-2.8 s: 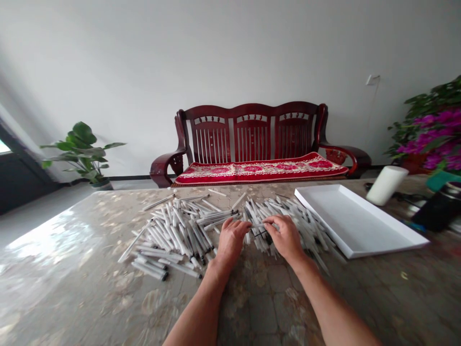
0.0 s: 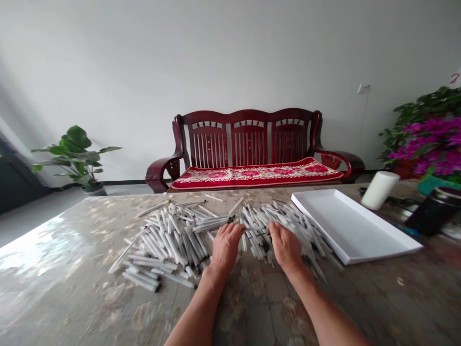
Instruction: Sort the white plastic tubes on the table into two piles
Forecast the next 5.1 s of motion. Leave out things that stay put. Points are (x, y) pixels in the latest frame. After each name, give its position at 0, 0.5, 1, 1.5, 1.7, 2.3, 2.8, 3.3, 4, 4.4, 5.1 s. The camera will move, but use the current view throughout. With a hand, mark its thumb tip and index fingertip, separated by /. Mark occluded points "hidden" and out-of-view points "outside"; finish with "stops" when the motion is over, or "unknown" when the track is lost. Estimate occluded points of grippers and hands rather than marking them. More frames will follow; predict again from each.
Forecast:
white plastic pen tube: (254, 229) (254, 229) (255, 229) (254, 229) (254, 230) (255, 231) (254, 230) (241, 231) (248, 228) (252, 225) (216, 225)
left hand: (243, 232)/(246, 230) (243, 232)/(245, 230) (242, 233)/(245, 231) (242, 234)/(245, 232) (242, 235)/(245, 233) (240, 234)/(245, 239) (240, 233)/(243, 238) (238, 223)/(236, 223) (235, 221)/(234, 225) (238, 224)/(237, 223) (226, 220)/(223, 222)
right hand: (272, 223)/(268, 234) (267, 227)/(264, 231) (266, 225)/(263, 227) (266, 227)/(263, 229) (265, 225)/(263, 227) (266, 228)/(261, 227) (267, 226)/(263, 225) (256, 233)/(253, 235) (258, 235)/(258, 227) (269, 225)/(266, 224) (280, 221)/(278, 219)

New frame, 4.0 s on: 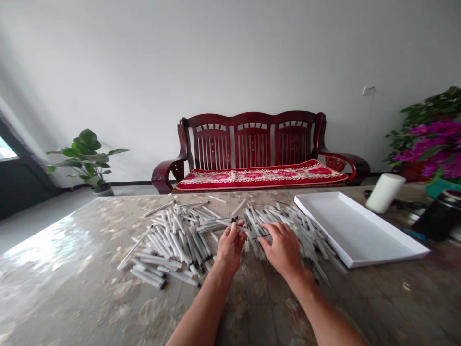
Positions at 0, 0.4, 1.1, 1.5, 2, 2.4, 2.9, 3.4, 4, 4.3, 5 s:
white plastic pen tube: (251, 229) (254, 226) (219, 225) (217, 228) hidden hidden hidden hidden hidden hidden hidden
thin black pen refill: (262, 237) (262, 237) (264, 236) (260, 237) (239, 257) stops
white plastic pen tube: hidden hidden hidden hidden hidden (224, 226) (244, 227) (224, 223) (223, 227) (257, 232) (258, 233)
left hand: (238, 222)/(237, 226) (241, 225)/(240, 224) (229, 221)/(226, 223) (223, 232)/(227, 228) (224, 231)/(224, 231) (232, 227)/(235, 226) (242, 223)/(241, 222) (229, 228)/(233, 222) (230, 229)/(232, 229) (250, 234)/(253, 232) (252, 236)/(253, 234)
right hand: (261, 236)/(260, 228) (271, 226)/(269, 225) (282, 222)/(281, 221) (271, 227)/(267, 226) (244, 255)/(241, 254) (261, 232)/(256, 234) (258, 235)/(254, 234) (262, 234)/(266, 241) (264, 232)/(261, 237) (270, 226)/(268, 235) (268, 228)/(267, 235)

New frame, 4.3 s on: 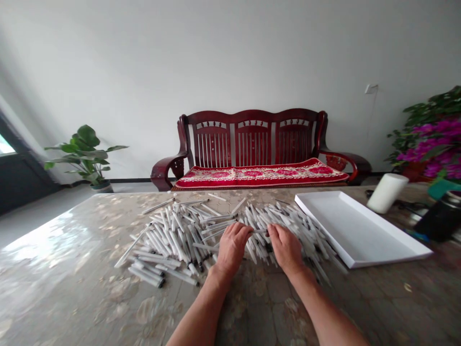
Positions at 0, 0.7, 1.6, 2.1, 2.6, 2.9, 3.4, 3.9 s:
white plastic pen tube: (257, 231) (258, 231) (258, 232) (258, 232) (257, 232) (256, 232) (249, 229) (231, 223)
left hand: (250, 233)/(253, 231) (253, 235)/(253, 233) (250, 233)/(252, 233) (250, 234)/(252, 233) (249, 236)/(251, 238) (246, 234)/(249, 236) (243, 231)/(244, 232) (228, 216)/(227, 219)
right hand: (271, 225)/(268, 234) (269, 227)/(268, 234) (268, 227)/(266, 234) (267, 229)/(265, 232) (269, 229)/(264, 228) (270, 229)/(263, 224) (275, 225)/(272, 226) (276, 225)/(273, 223)

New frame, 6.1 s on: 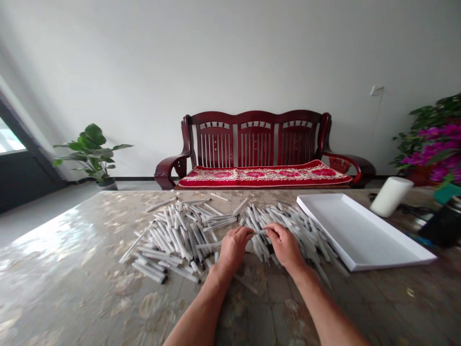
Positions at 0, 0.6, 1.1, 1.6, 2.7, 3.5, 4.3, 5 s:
white plastic pen tube: (259, 232) (260, 232) (262, 232) (259, 232) (256, 230) (257, 232) (222, 219) hidden
left hand: (250, 235)/(253, 235) (251, 235)/(254, 235) (252, 235)/(255, 236) (250, 235)/(254, 235) (246, 233)/(247, 238) (249, 235)/(251, 237) (231, 224)/(233, 224) (246, 221)/(243, 222)
right hand: (267, 229)/(263, 231) (270, 226)/(268, 235) (270, 227)/(267, 231) (269, 228)/(265, 231) (270, 232)/(264, 227) (276, 226)/(272, 228) (296, 218)/(295, 219) (262, 235)/(257, 238)

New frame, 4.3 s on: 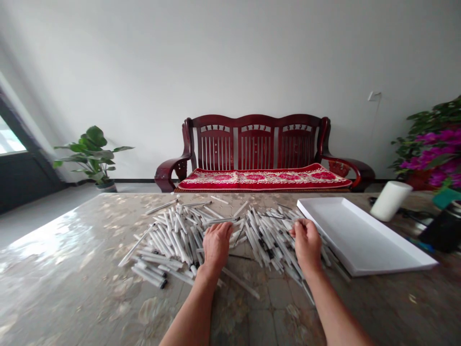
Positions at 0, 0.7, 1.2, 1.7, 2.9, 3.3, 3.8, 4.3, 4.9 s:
white plastic pen tube: hidden (243, 228) (218, 222) hidden hidden hidden hidden hidden hidden
white plastic pen tube: hidden hidden hidden hidden (245, 237) (246, 238) (246, 239) (252, 235) (260, 235)
left hand: (231, 228)/(233, 227) (247, 225)/(244, 225) (225, 223)/(224, 218) (230, 225)/(229, 221) (237, 223)/(236, 227) (244, 231)/(243, 233) (238, 226)/(237, 234) (246, 231)/(245, 236) (245, 233)/(233, 220)
right hand: (296, 222)/(295, 223) (262, 238)/(258, 242) (280, 230)/(278, 241) (226, 303)/(221, 272) (257, 240)/(251, 236) (257, 242)/(253, 242) (260, 241)/(257, 240) (265, 235)/(260, 232) (275, 226)/(273, 227)

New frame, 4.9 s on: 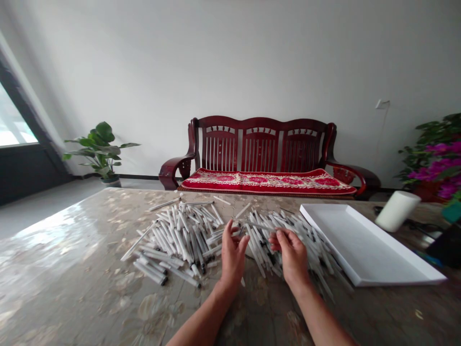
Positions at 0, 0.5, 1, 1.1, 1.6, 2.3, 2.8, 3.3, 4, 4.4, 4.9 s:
white plastic pen tube: (263, 237) (256, 241) (256, 238) (255, 239) (255, 238) (254, 238) (254, 237) (252, 237) (236, 232) (230, 234) hidden
left hand: (248, 235)/(236, 221) (249, 232)/(248, 237) (249, 233)/(248, 238) (248, 233)/(247, 239) (248, 232)/(247, 238) (248, 232)/(247, 238) (247, 232)/(245, 240) (246, 231)/(243, 240) (238, 227)/(235, 235) (244, 234)/(242, 241) (222, 236)/(223, 231)
right hand: (278, 230)/(276, 230) (266, 237)/(264, 245) (266, 238)/(263, 246) (265, 240)/(262, 245) (265, 240)/(262, 241) (265, 239)/(262, 241) (265, 240)/(261, 239) (265, 237)/(259, 238) (271, 237)/(268, 238) (285, 234)/(284, 236) (245, 265)/(238, 259)

